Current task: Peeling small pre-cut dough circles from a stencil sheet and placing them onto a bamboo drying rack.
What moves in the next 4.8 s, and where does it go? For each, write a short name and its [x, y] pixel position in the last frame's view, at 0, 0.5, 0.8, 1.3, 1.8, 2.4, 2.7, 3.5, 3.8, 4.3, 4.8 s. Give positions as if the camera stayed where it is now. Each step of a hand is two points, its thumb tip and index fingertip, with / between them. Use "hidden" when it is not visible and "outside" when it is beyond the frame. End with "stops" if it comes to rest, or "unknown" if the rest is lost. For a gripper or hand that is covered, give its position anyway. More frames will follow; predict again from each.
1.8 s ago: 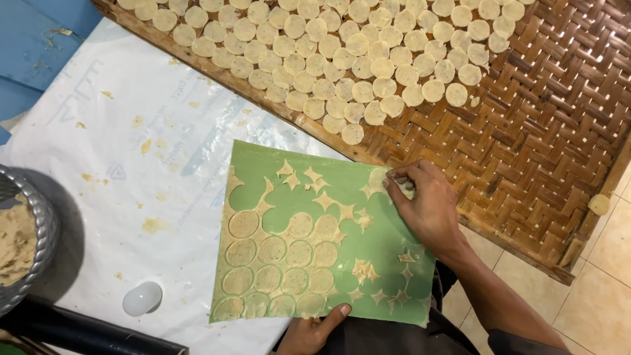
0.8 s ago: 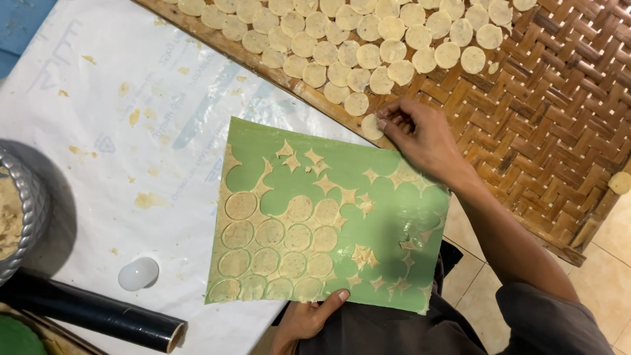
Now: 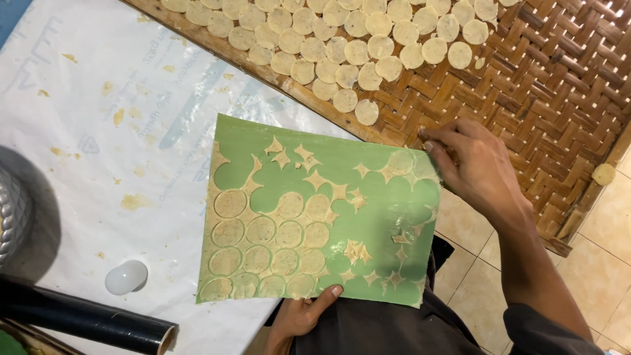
pale dough circle: [400, 162] [400, 162] [400, 156] [403, 161] [400, 164] [387, 102] [386, 99] [392, 99] stops
left hand: [337, 288]/[334, 267] [337, 287]/[330, 262] [338, 287]/[333, 264] [338, 288]/[332, 265] [339, 288]/[333, 264] [341, 289]/[339, 280] [341, 289]/[336, 274] [340, 288]/[335, 281] [341, 289]/[326, 304] [340, 290]/[335, 274] [341, 291]/[337, 279]
right hand: [429, 146]/[424, 134] [419, 175]/[422, 163] [404, 168]/[396, 151] [404, 167]/[403, 159] [399, 165]/[400, 156] [398, 97]/[396, 92] [395, 94]/[397, 87] [429, 174]/[421, 160] [426, 172]/[416, 154] [430, 172]/[427, 164] [433, 166]/[411, 159]

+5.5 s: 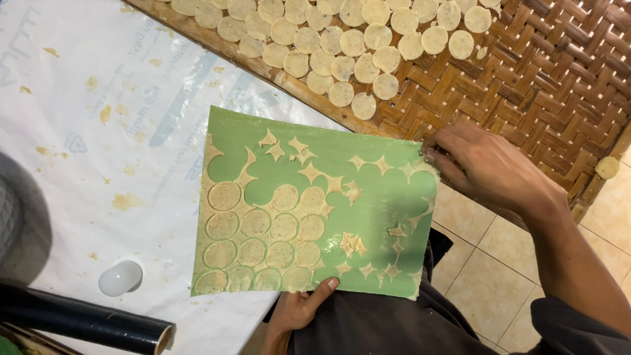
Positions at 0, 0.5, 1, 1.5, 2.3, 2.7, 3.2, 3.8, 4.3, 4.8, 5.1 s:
green plastic sheet: [313, 206] [314, 206] [318, 207] [315, 206] [316, 206] [314, 206] [320, 204] [318, 208] [327, 202] stops
pale dough circle: [424, 155] [409, 161] [376, 128] [372, 126] [375, 123] [376, 120] [378, 113] stops
pale dough circle: [313, 199] [313, 199] [313, 199] [313, 199] [313, 199] [313, 199] [313, 199] [315, 201] [349, 181] [365, 192] [379, 203]
left hand: [334, 281]/[328, 262] [335, 282]/[329, 277] [337, 285]/[302, 303] [334, 283]/[323, 294] [335, 283]/[329, 286] [333, 281]/[332, 269] [336, 279]/[336, 270] [335, 285]/[332, 276] [342, 283]/[301, 297] [340, 281]/[324, 292] [342, 279]/[321, 291]
right hand: [431, 160]/[429, 154] [422, 164]/[418, 156] [388, 127]/[384, 118] [391, 130]/[387, 110] [390, 117]/[394, 111] [400, 120]/[390, 105] [346, 190]/[338, 172] [312, 206]/[316, 204] [354, 180]/[354, 171] [382, 191]/[362, 182] [395, 204]/[363, 172]

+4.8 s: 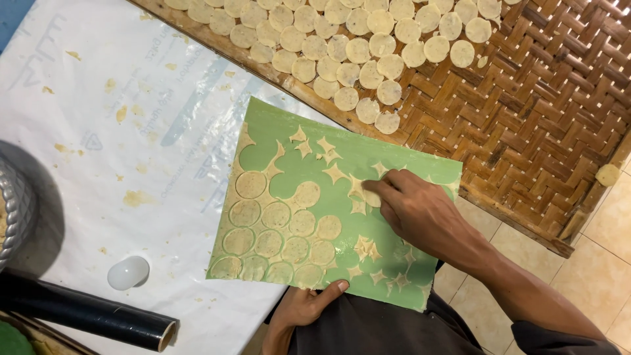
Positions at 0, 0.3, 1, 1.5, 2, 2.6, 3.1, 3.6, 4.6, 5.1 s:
green plastic sheet: [332, 204] [332, 201] [329, 205] [327, 204] [366, 189] [414, 156] [439, 106] [435, 122] [429, 116] [430, 100]
pale dough circle: [372, 195] [386, 207] [405, 112] [407, 78] [408, 80] hidden hidden hidden hidden hidden
pale dough circle: [307, 193] [307, 193] [307, 193] [307, 193] [343, 173] [432, 95] [503, 27] [512, 55] outside outside
pale dough circle: [250, 184] [250, 184] [250, 184] [250, 184] [279, 153] [402, 24] outside outside stops
left hand: [346, 284]/[330, 294] [347, 282]/[327, 294] [344, 280]/[340, 273] [342, 279]/[341, 269] [368, 268]/[332, 275] [389, 235]/[398, 206] [381, 147]/[385, 130] [381, 164]/[381, 139] [376, 154]/[377, 130] [376, 138]/[378, 114]
right hand: [389, 195]/[369, 185] [401, 208]/[370, 175] [417, 110]/[413, 104] [415, 81]/[420, 62] [498, 109]/[484, 99] [591, 133]/[539, 130] [560, 161]/[545, 143] [488, 80]/[504, 49] outside outside

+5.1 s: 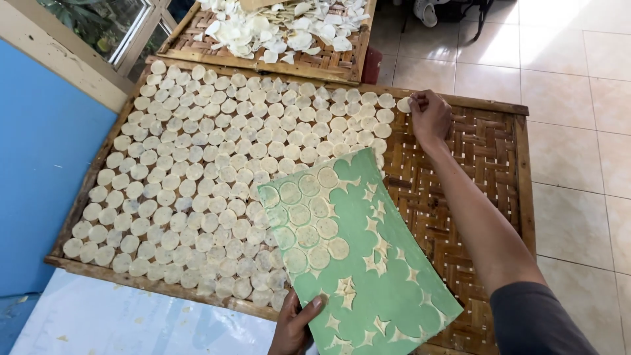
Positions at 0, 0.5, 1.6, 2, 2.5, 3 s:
pale dough circle: [405, 105] [412, 104] [419, 99] stops
pale dough circle: [327, 177] [327, 177] [342, 181] [407, 133] [413, 112] [414, 112]
left hand: [320, 298]/[320, 276] [314, 293]/[315, 276] [326, 295]/[328, 274] [329, 292]/[329, 272] stops
right hand: [410, 99]/[415, 96] [406, 114]/[414, 98] [355, 175]/[357, 169] [415, 128]/[419, 125] [417, 110]/[423, 100] [363, 196]/[360, 190]

